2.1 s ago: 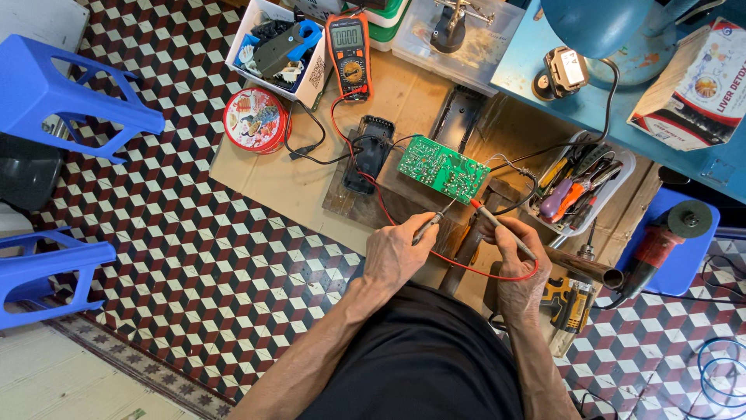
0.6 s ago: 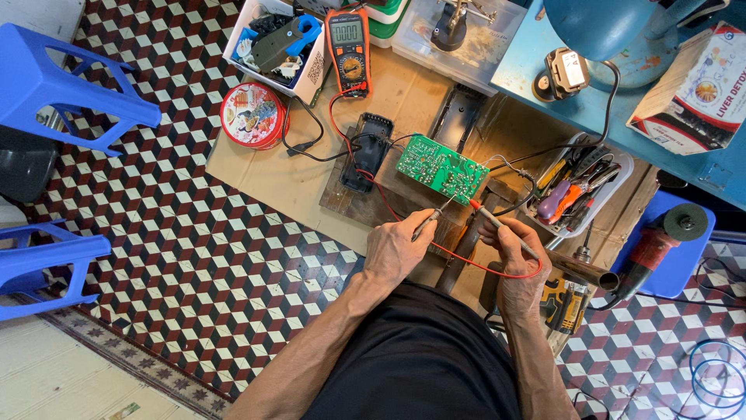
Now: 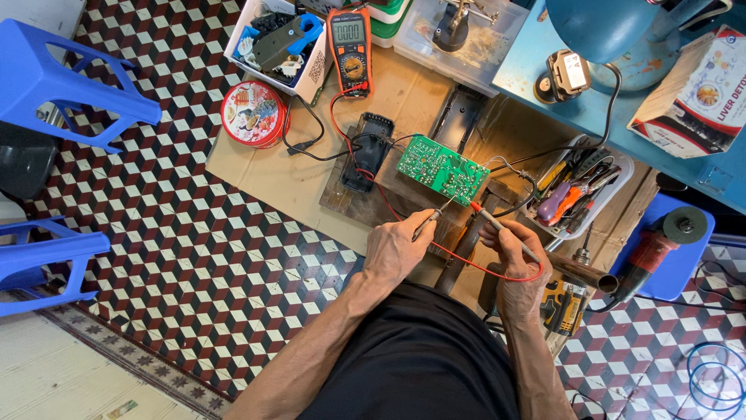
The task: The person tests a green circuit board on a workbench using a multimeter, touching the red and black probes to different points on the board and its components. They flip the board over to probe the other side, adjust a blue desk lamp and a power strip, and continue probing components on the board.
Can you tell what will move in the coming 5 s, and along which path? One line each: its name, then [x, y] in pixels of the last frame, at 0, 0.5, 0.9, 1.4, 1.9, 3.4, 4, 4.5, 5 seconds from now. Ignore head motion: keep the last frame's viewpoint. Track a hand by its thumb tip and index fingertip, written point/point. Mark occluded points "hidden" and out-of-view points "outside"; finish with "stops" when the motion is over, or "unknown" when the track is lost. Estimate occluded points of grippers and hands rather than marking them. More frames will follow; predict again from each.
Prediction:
black-tipped multimeter probe: [425, 223] [426, 222] [429, 219] [424, 216] [424, 216] [432, 214] [430, 210] [430, 202] [435, 194]
left hand: [432, 225]/[431, 212] [432, 223]/[431, 210] [433, 220]/[431, 208] [431, 217]/[430, 204] [430, 219]/[430, 204] [439, 215]/[437, 204] [436, 213]/[434, 204] [434, 205]/[434, 194] [429, 198]/[430, 192]

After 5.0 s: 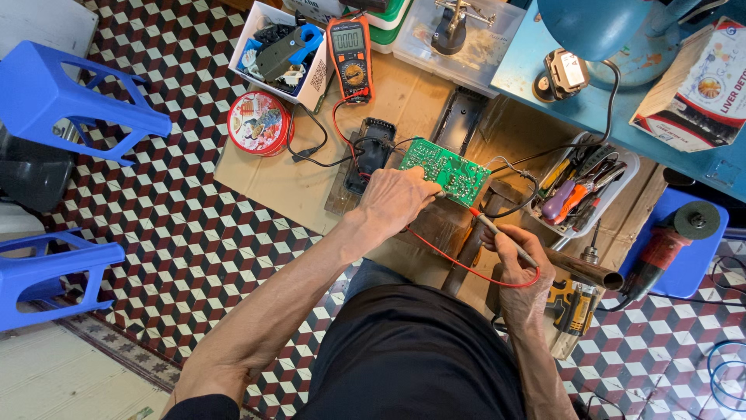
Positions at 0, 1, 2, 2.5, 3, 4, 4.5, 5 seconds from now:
red-tipped multimeter probe: [493, 229] [492, 221] [493, 234] [378, 240] [339, 175] hidden hidden hidden
black-tipped multimeter probe: [436, 195] [435, 191] [429, 206] [362, 215] [322, 147] hidden hidden hidden
left hand: [430, 199]/[432, 193] [433, 198]/[431, 192] [429, 210]/[424, 204] [368, 217]/[385, 220] [327, 147]/[327, 149] outside outside outside
right hand: [504, 236]/[501, 226] [499, 226]/[495, 219] [495, 248]/[500, 234] [389, 270]/[381, 237] [531, 232]/[544, 211] outside outside [699, 21]/outside

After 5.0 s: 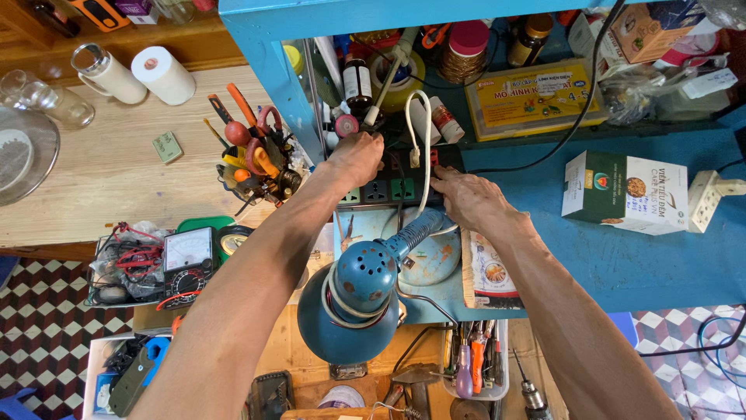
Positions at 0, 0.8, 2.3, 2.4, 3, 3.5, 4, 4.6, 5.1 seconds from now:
Liver Detox box: [490, 272] [490, 272] [490, 272] [490, 272] [490, 272] [490, 272] [490, 272] [490, 272] [532, 255]
black power cord with plug: [429, 302] [427, 304] [394, 202] [393, 196] [371, 289] [366, 326] [436, 352] [410, 326] [410, 326]
left hand: [383, 166]/[375, 150] [390, 161]/[365, 142] [390, 162]/[362, 151] [371, 182]/[344, 167] [296, 249]/[270, 247] [284, 288]/[284, 283] outside outside [345, 411]/[302, 360]
right hand: [453, 197]/[427, 180] [451, 201]/[431, 183] [447, 187]/[433, 165] [472, 187]/[465, 163] [400, 351]/[416, 312] [397, 405]/[411, 368] outside/[431, 418] [511, 333]/[576, 296] [499, 285]/[549, 234]

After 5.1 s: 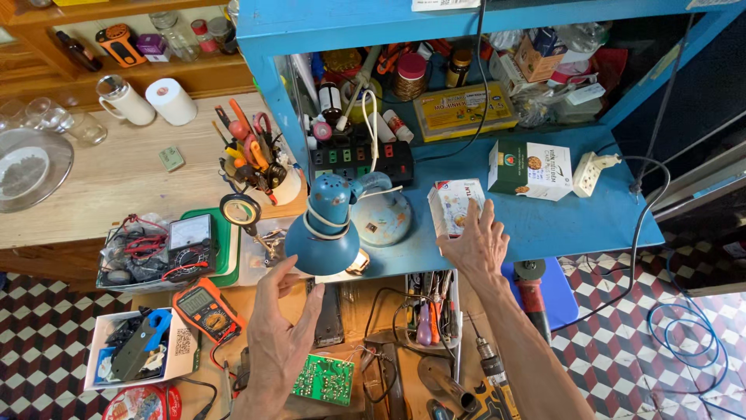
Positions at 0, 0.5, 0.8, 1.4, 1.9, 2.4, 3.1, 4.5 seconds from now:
blue desk lamp: [325, 230] [325, 230] [325, 230] [325, 230] [331, 215] [327, 219] [325, 211] [314, 213]
black power strip with colored sockets: [361, 161] [361, 161] [361, 161] [361, 161] [363, 161] [360, 164] [457, 160] [419, 198]
Liver Detox box: [458, 210] [471, 201] [485, 203] [501, 215] stops
left hand: [319, 289]/[289, 258] [318, 276]/[281, 246] [323, 250]/[276, 215] [250, 278]/[250, 266] [348, 213]/[311, 175] [342, 220]/[310, 188] [340, 207]/[304, 177] [334, 205]/[296, 176]
right hand: [441, 242]/[474, 200] [462, 236]/[490, 194] [476, 232]/[498, 196] [395, 256]/[404, 244] [406, 185]/[411, 149] [410, 188]/[388, 135] [512, 168]/[472, 121] [396, 244]/[429, 198]

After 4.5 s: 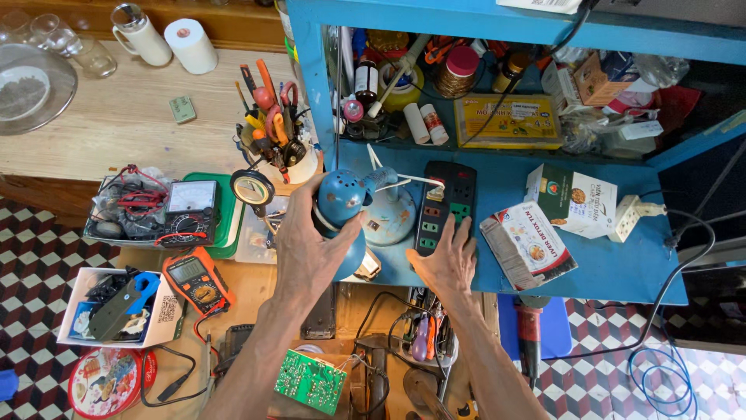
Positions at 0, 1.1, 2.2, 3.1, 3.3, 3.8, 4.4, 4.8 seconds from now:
blue desk lamp: [337, 217] [311, 187] [356, 220] stops
black power strip with colored sockets: [444, 212] [425, 215] [424, 244] stops
left hand: [362, 216]/[327, 176] [332, 196]/[304, 148] [287, 252]/[241, 199] [235, 407]/[237, 391] [249, 401]/[251, 380] [262, 403]/[271, 381] [154, 406]/[167, 418] [216, 405]/[212, 403]
right hand: [410, 255]/[455, 214] [384, 259]/[427, 219] [354, 273]/[372, 245] outside outside/[357, 411] [340, 415]/[350, 399] outside outside

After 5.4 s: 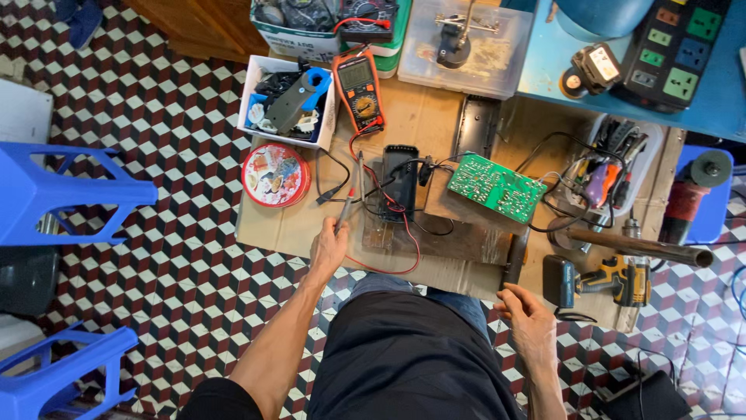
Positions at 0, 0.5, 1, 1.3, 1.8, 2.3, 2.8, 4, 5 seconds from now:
red-tipped multimeter probe: [344, 215] [374, 200] [461, 242] [525, 261] [546, 285] [550, 291] [567, 275] [514, 255] [582, 234]
black-tipped multimeter probe: [362, 178] [364, 182] [431, 209] [539, 229] [550, 252] [553, 262] [564, 254] [498, 243] [431, 178]
left hand: [348, 223]/[340, 219] [367, 200]/[361, 203] [422, 265]/[424, 267] [417, 215]/[420, 227] [372, 111]/[369, 111] [373, 100]/[360, 98] [364, 91]/[359, 105] [486, 244]/[489, 225] [441, 181]/[431, 184]
right hand: [510, 294]/[508, 286] [515, 313]/[512, 306] [425, 256]/[424, 229] [513, 257]/[502, 243] [542, 283]/[524, 271] [544, 294]/[530, 282] [552, 282]/[536, 274] [495, 272]/[478, 264] [542, 227]/[536, 229]

